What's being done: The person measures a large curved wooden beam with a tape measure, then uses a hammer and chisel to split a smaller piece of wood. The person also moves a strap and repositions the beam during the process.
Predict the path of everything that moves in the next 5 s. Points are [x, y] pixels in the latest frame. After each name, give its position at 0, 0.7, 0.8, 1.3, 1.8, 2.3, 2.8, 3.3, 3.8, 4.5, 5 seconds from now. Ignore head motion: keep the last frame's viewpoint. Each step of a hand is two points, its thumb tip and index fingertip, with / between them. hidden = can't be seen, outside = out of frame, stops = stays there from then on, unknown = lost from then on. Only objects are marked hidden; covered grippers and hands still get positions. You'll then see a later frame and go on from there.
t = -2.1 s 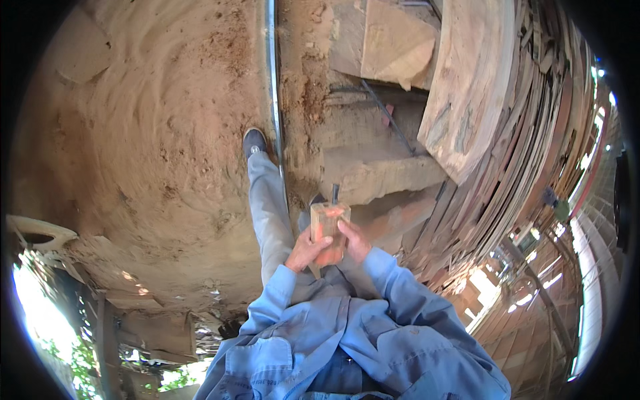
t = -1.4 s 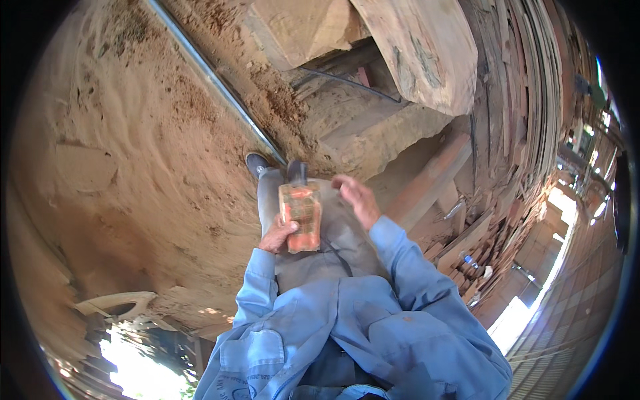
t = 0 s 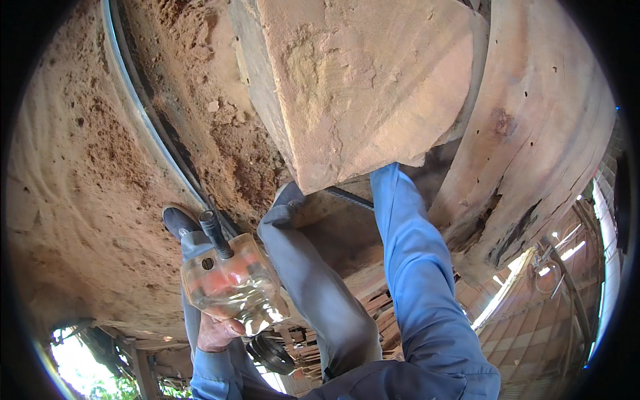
orange remote control in plastic wrap: [233, 285] [241, 260] [242, 259] [245, 257] [235, 253] [226, 255] [222, 253] [222, 253] [225, 248] [219, 250] [217, 252]
thin wooden stick: hidden hidden [407, 154] [399, 210] [420, 226] [420, 209] [437, 184] [448, 149] [431, 101] [406, 88] [398, 75]
left hand: [230, 329]/[226, 272] [235, 290]/[229, 242] [233, 284]/[232, 240] [233, 276]/[241, 237] [218, 269]/[227, 231] [210, 275]/[223, 233] [202, 267]/[214, 231] [206, 271]/[221, 234] [208, 260]/[216, 227] [199, 263]/[221, 232] [202, 254]/[216, 237]
right hand: [371, 121]/[363, 121] [403, 153]/[396, 153] [415, 161]/[411, 159] [396, 247]/[390, 238] [391, 290]/[399, 277] [387, 268]/[395, 257] [412, 219]/[425, 212] [431, 162]/[434, 160] [411, 157]/[418, 143] [412, 155]/[412, 151] [394, 192]/[393, 174]

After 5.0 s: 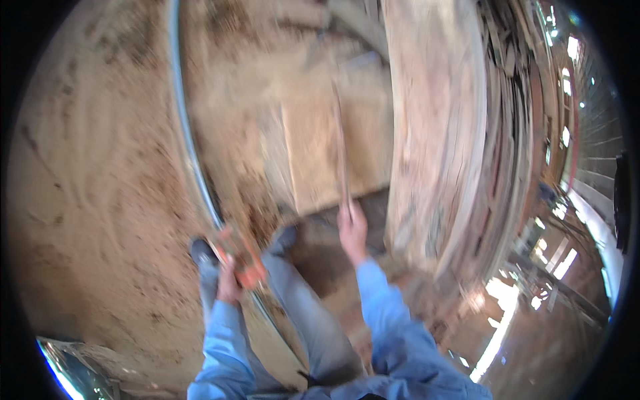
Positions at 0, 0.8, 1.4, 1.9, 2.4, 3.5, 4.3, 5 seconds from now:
orange remote control in plastic wrap: [238, 258] [230, 361] [349, 378] [384, 262] outside hidden hidden hidden
left hand: [229, 256]/[236, 251] [221, 364]/[231, 341] outside/[312, 381] [153, 294]/[141, 229] unknown
right hand: [345, 212]/[344, 204] [324, 330]/[328, 295] [374, 376]/[339, 365] [436, 238]/[395, 229] outside unknown

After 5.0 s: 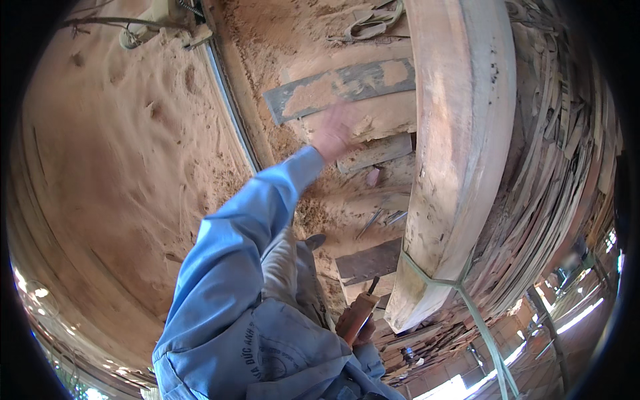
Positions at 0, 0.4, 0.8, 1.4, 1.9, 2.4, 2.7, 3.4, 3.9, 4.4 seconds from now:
orange remote control in plastic wrap: [356, 318] [366, 320] [364, 322] [367, 314] [378, 306] [368, 305] [371, 304] [347, 321] [349, 330] [351, 347]
large curved wooden beam: [460, 130] [454, 144] [443, 165] [428, 133] [409, 142] [403, 144] [394, 144] [406, 174] [416, 196] [416, 196]
left hand: [361, 149]/[363, 110] [480, 204]/[496, 177] [480, 193]/[494, 168] [482, 180]/[485, 165] [476, 182]/[486, 165] [459, 171]/[469, 156] [450, 167]/[458, 151] [438, 160]/[451, 146] [285, 213]/[279, 189] [466, 300]/[479, 285]
right hand: [373, 315]/[352, 309] [388, 315]/[361, 308] [387, 316]/[370, 305] [385, 311]/[375, 300] [394, 301]/[382, 292] [382, 299]/[371, 293] [385, 296]/[374, 290] [360, 319]/[350, 310] [360, 331]/[356, 322] [359, 349]/[359, 343]

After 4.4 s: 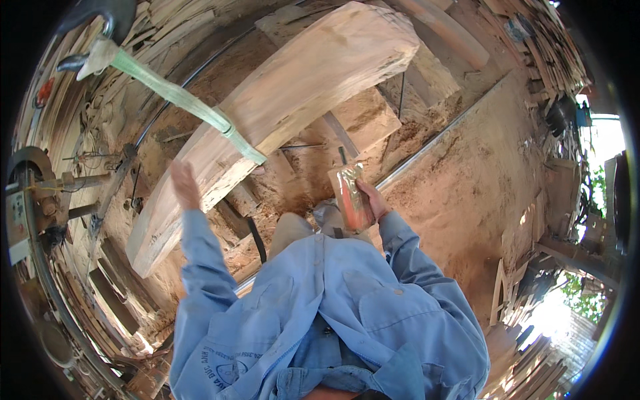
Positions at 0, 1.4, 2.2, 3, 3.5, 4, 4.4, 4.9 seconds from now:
orange remote control in plastic wrap: [351, 198] [406, 142] [395, 115] [418, 149] [421, 159] [426, 140] [450, 129] [509, 133]
green lifting strap: [215, 120] [195, 98] [205, 149] [211, 136] stops
left hand: [184, 169]/[174, 162] [136, 78]/[134, 81] [146, 181]/[150, 182] [261, 140]/[243, 111] [263, 145]/[248, 114] [276, 136]/[260, 112] [372, 136]/[362, 122] [426, 99]/[413, 91]
right hand: [359, 181]/[348, 185] [417, 133]/[402, 133] [404, 99]/[388, 102] [430, 137]/[415, 141] [433, 145]/[417, 150] [437, 131]/[422, 132] [460, 123]/[447, 120] [518, 131]/[508, 127]

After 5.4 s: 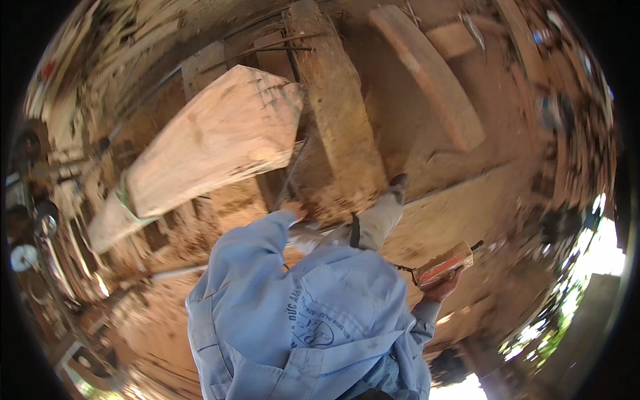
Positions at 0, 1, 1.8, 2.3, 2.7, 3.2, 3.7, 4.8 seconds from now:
orange remote control in plastic wrap: [443, 266] outside outside outside outside outside outside outside
left hand: [306, 216]/[302, 207] [397, 96]/[394, 103] [345, 30]/[344, 39] outside outside unknown
right hand: [465, 269]/[451, 255] outside outside outside outside outside outside outside

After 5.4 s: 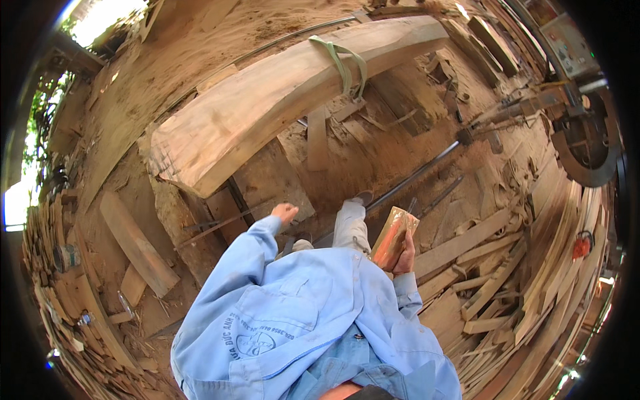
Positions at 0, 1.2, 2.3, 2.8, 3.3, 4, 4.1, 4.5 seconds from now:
orange remote control in plastic wrap: [394, 239] [443, 157] [433, 153] [431, 145] [430, 137] [436, 138] [439, 143] [451, 183]
green lifting strap: [343, 62] [324, 73] [317, 88] [316, 70] [325, 57] [342, 118] stops
left hand: [296, 210]/[293, 215] [323, 59]/[313, 66] [330, 82]/[331, 82] [312, 50]/[308, 49] [318, 24]/[319, 25] [316, 111]/[310, 112] [328, 138]/[320, 142] [343, 184]/[336, 188]
right hand: [410, 231]/[397, 223] [447, 152]/[445, 158] [439, 150]/[434, 155] [436, 142]/[432, 145] [436, 133]/[430, 137] [442, 136]/[436, 136] [445, 141]/[439, 140] [457, 181]/[450, 177]

